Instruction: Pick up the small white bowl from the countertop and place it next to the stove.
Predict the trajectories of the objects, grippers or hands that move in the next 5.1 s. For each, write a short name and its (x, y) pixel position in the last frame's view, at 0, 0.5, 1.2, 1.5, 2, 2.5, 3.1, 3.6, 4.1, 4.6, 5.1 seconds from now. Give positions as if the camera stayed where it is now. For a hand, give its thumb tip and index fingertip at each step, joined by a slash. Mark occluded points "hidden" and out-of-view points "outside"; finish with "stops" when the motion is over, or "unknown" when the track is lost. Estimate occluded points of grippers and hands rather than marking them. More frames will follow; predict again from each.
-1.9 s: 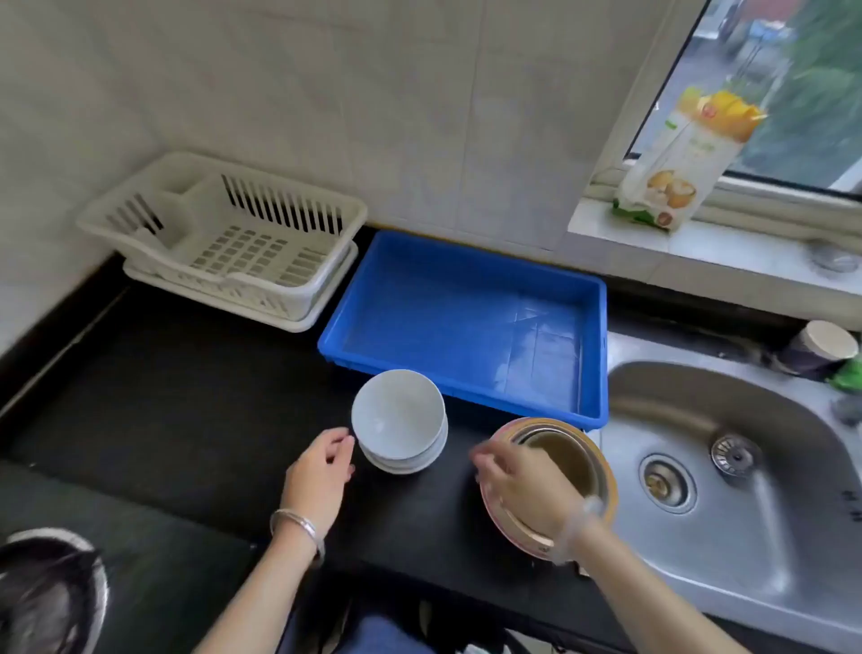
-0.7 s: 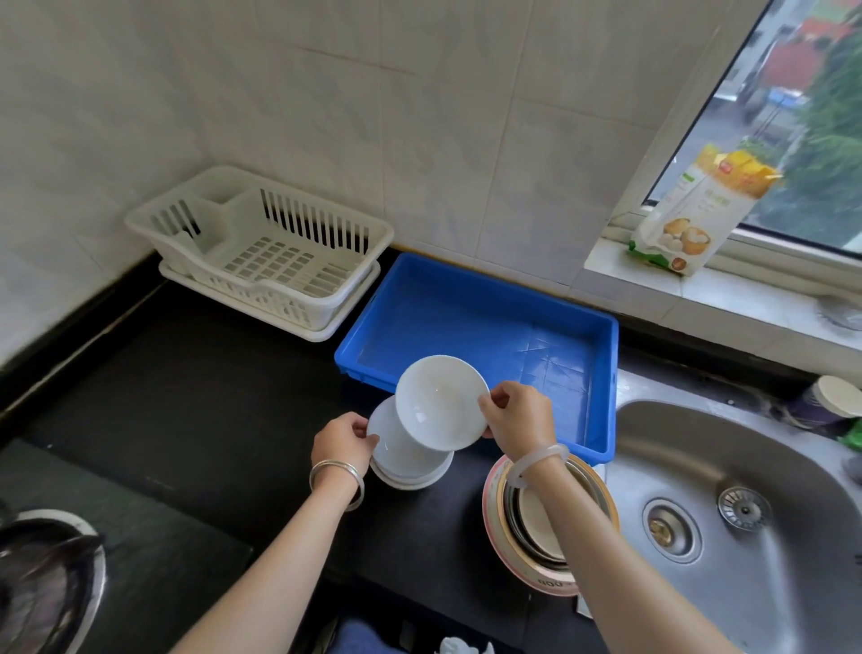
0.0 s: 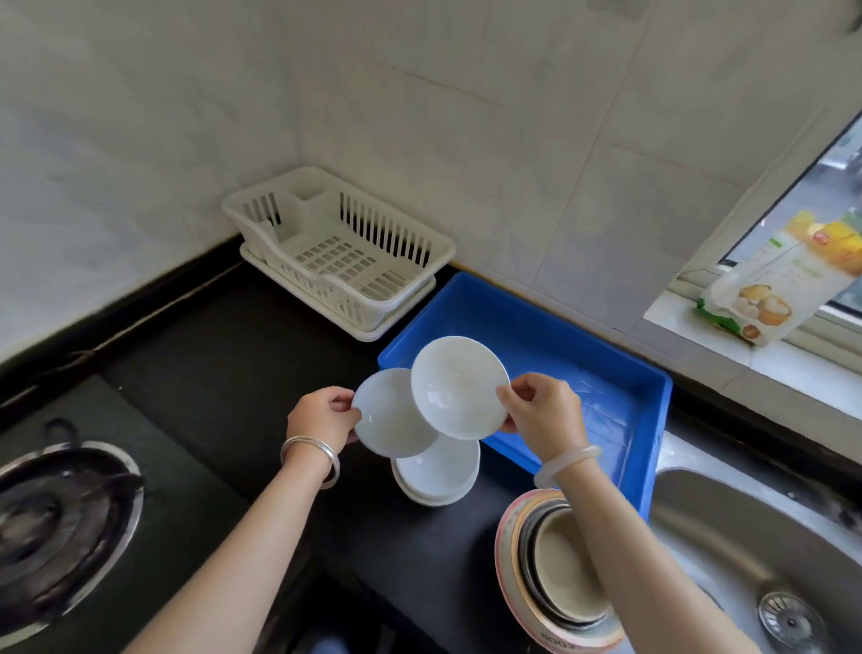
small white bowl: (461, 388) (306, 324) (251, 308) (241, 304) (239, 300) (221, 280) (218, 276) stops
small bluish-white bowl: (395, 413) (238, 361) (171, 336) (171, 332) (167, 326) (158, 312) stops
small white bowl: (438, 463) (438, 463) (438, 463) (438, 463) (438, 463) (438, 463) (438, 463) (438, 463) (438, 463) (440, 458) (464, 435)
small white bowl with pink pattern: (434, 502) (434, 502) (434, 502) (434, 502) (434, 502) (434, 502) (434, 502) (434, 502) (434, 502) (434, 502) (440, 475)
left hand: (356, 410)/(359, 392) (201, 376)/(194, 364) (149, 357)/(139, 352) (150, 354)/(141, 348) (157, 349)/(149, 351) (152, 333)/(142, 335) (150, 332)/(140, 334) (196, 353)/(194, 352) (377, 409)/(380, 399) (400, 445)/(402, 428) (403, 438)/(401, 426)
right hand: (507, 389)/(502, 402) (343, 319)/(340, 323) (280, 311)/(282, 311) (271, 309)/(270, 306) (260, 309)/(270, 301) (242, 288)/(251, 283) (239, 281)/(250, 282) (259, 290)/(251, 296) (436, 396)/(431, 390) (476, 428)/(479, 436) (499, 417)/(496, 430)

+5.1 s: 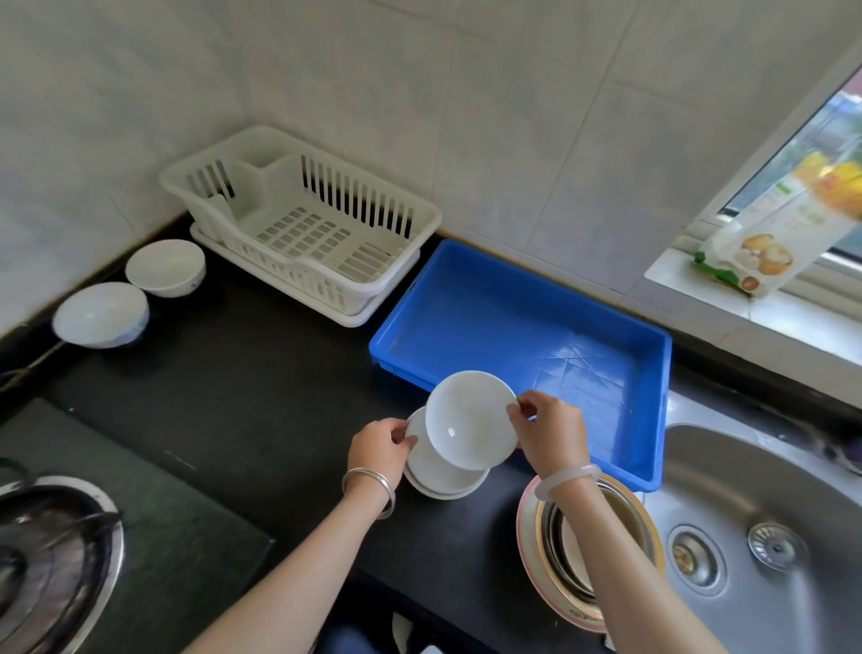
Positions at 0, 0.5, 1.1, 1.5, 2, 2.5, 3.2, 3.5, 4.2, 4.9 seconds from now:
small white bowl: (473, 421) (484, 410) (380, 365) (292, 354) (269, 331) (262, 329) (232, 299) (228, 298) (219, 297) (219, 297)
small white bowl with pink pattern: (443, 454) (446, 444) (303, 402) (204, 394) (191, 373) (189, 376) (176, 355) (172, 353) (161, 350) (161, 350)
small white bowl: (444, 495) (444, 495) (444, 495) (444, 495) (444, 495) (444, 495) (444, 495) (444, 495) (444, 495) (445, 451)
left hand: (411, 433)/(406, 419) (406, 415)/(413, 411) (239, 414)/(241, 398) (144, 418)/(135, 405) (138, 395)/(124, 385) (152, 400)/(145, 401) (152, 379)/(144, 379) (151, 378)/(143, 378) (249, 409)/(252, 395) (402, 454)/(402, 436)
right hand: (513, 403)/(512, 417) (526, 398)/(523, 408) (403, 349)/(400, 353) (303, 339)/(306, 336) (283, 326)/(282, 322) (272, 333)/(281, 323) (248, 309)/(257, 300) (248, 305)/(257, 300) (327, 328)/(318, 333) (482, 435)/(489, 427)

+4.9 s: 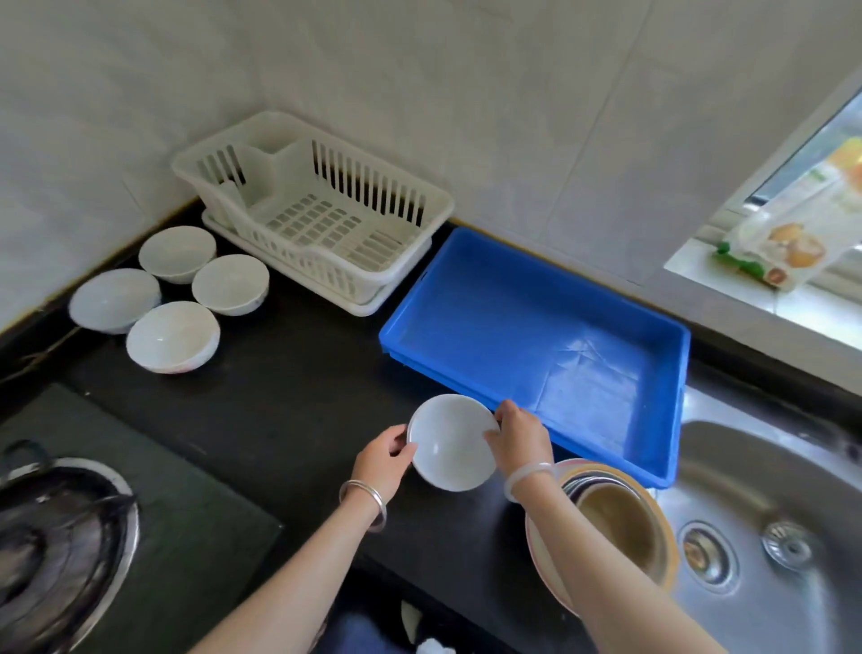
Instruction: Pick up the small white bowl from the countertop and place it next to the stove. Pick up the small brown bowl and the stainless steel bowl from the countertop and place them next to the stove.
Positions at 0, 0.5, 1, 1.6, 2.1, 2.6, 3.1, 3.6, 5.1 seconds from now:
small white bowl: (454, 442) (472, 427) (453, 388) (324, 346) (318, 334) (308, 329) (293, 319) stops
wider white bowl with blue pattern: hidden (442, 453) (398, 417) (240, 391) (227, 385) stops
small brown bowl: (616, 523) (616, 523) (616, 523) hidden hidden hidden hidden hidden (636, 546)
left hand: (411, 444)/(410, 426) (417, 445)/(413, 429) (364, 427)/(361, 409) (205, 421)/(202, 412) (196, 416)/(192, 408) (199, 415)/(200, 414) (202, 411)/(202, 411) (223, 421)/(214, 417) (587, 496)/(589, 492)
right hand: (492, 428)/(499, 420) (518, 406)/(513, 409) (492, 379)/(491, 384) (350, 343)/(353, 339) (344, 338)/(346, 333) (335, 338)/(334, 333) (323, 329)/(321, 325) (321, 327)/(324, 329) (659, 512)/(664, 516)

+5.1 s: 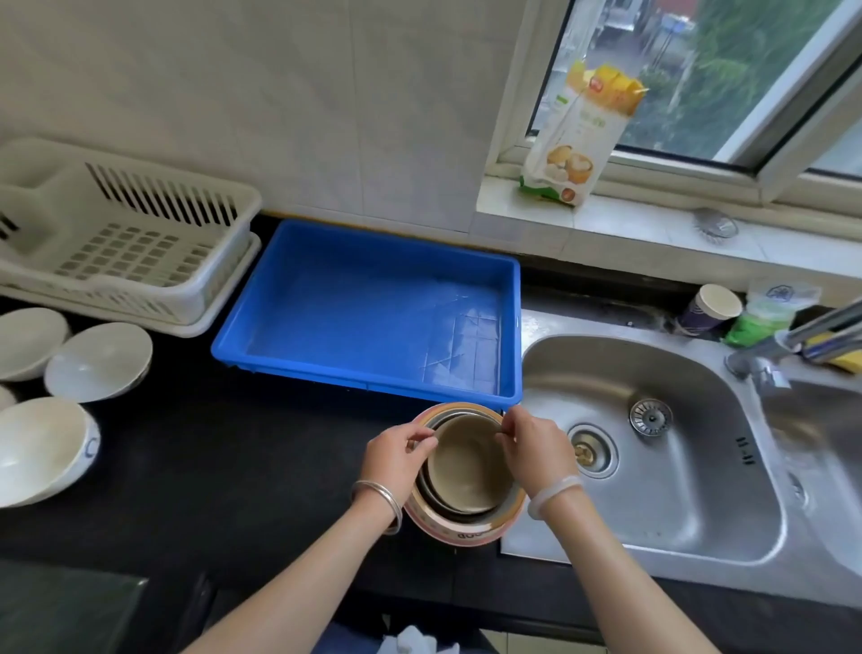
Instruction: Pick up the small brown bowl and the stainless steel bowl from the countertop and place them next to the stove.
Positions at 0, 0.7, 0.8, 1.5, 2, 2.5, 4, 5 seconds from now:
small brown bowl: (469, 463) (494, 432) (492, 421) (293, 392) (182, 395) (172, 394) stops
small brown bowl: hidden (457, 463) (452, 451) (245, 454) (146, 480) (140, 476) (124, 480) (124, 480)
stainless steel bowl: hidden hidden hidden (461, 468) (461, 468) (461, 468) (461, 468) (493, 446)
left hand: (432, 434)/(437, 431) (424, 427)/(426, 438) (414, 423)/(417, 434) (184, 477)/(187, 478) (92, 521)/(91, 521) (94, 521)/(90, 520) (400, 445)/(402, 432) (429, 438)/(431, 425)
right hand: (501, 426)/(507, 428) (528, 419)/(527, 416) (526, 409)/(525, 406) (337, 379)/(335, 377) (226, 386)/(224, 377) (213, 391)/(217, 379) (498, 433)/(501, 429) (534, 441)/(538, 447)

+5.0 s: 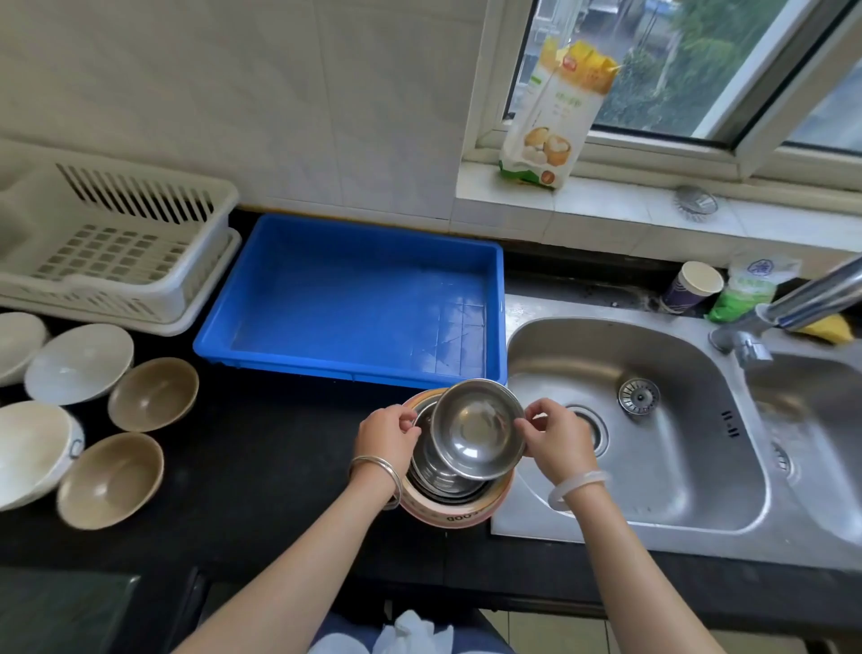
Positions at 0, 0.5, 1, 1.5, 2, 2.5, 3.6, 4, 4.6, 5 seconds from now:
stainless steel bowl: (478, 429) (483, 422) (407, 392) (267, 412) (247, 411) (239, 410) (229, 413) stops
stainless steel bowl: (443, 461) (445, 456) (358, 427) (233, 497) (211, 507) (209, 503) (193, 508) stops
left hand: (415, 424)/(416, 412) (411, 426)/(417, 421) (312, 430)/(309, 419) (175, 530)/(169, 522) (152, 546)/(147, 538) (153, 541)/(144, 536) (377, 436)/(367, 415) (417, 442)/(411, 411) (409, 415)/(403, 410) (404, 411)/(398, 415)
right hand: (518, 423)/(523, 428) (523, 419)/(517, 416) (449, 384)/(446, 378) (312, 405)/(306, 401) (282, 407)/(284, 398) (273, 408)/(276, 403) (493, 434)/(487, 429) (495, 452)/(500, 444) (490, 449)/(499, 442) (483, 451)/(497, 445)

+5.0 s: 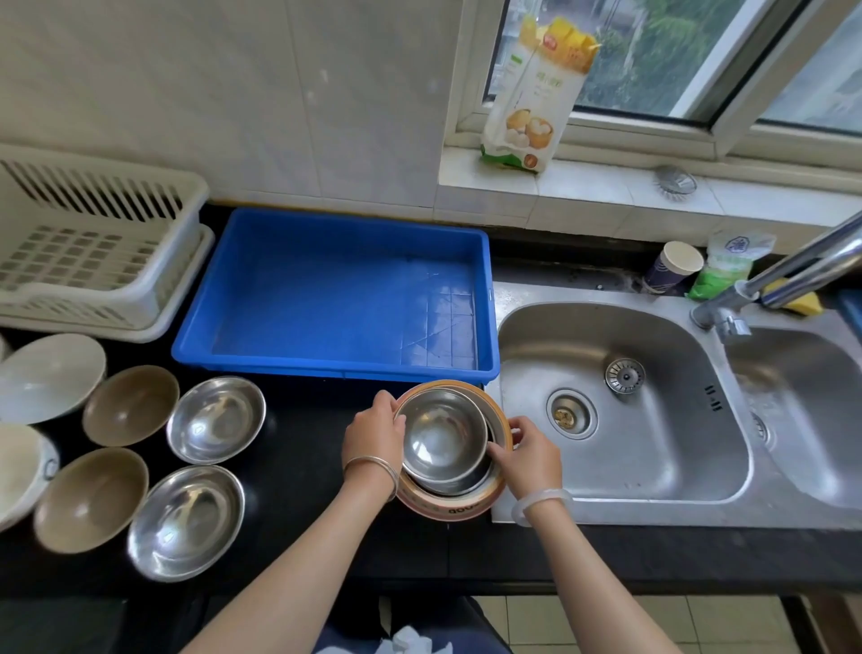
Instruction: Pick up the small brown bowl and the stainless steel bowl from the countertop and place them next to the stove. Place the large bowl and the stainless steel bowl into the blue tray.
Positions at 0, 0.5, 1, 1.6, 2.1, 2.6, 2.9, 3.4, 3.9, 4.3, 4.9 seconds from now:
stainless steel bowl: (443, 436) (430, 430) (361, 421) (278, 523) (271, 541) (268, 538) (267, 537) (275, 526) stops
stainless steel bowl: (461, 487) (464, 469) (457, 415) (325, 408) (308, 422) stops
large orange-rimmed bowl: (453, 446) (453, 446) (453, 446) (453, 446) (453, 446) (453, 446) (453, 446) (453, 446) (445, 446) (432, 451) (490, 427)
left hand: (400, 407)/(394, 412) (385, 404)/(382, 420) (315, 409)/(312, 423) (242, 509)/(247, 516) (247, 522)/(245, 534) (231, 532)/(235, 505) (229, 532)/(235, 499) (278, 457)/(283, 439) (396, 439)/(390, 446) (371, 432)/(381, 423) (427, 400)/(436, 391)
right hand: (481, 442)/(495, 434) (492, 437)/(495, 429) (500, 403)/(494, 406) (380, 391)/(384, 404) (363, 396)/(359, 410) (356, 396)/(353, 408) (353, 393)/(350, 408) (418, 362)/(409, 358) (497, 426)/(492, 430) (485, 445)/(481, 454) (551, 434)/(543, 447)

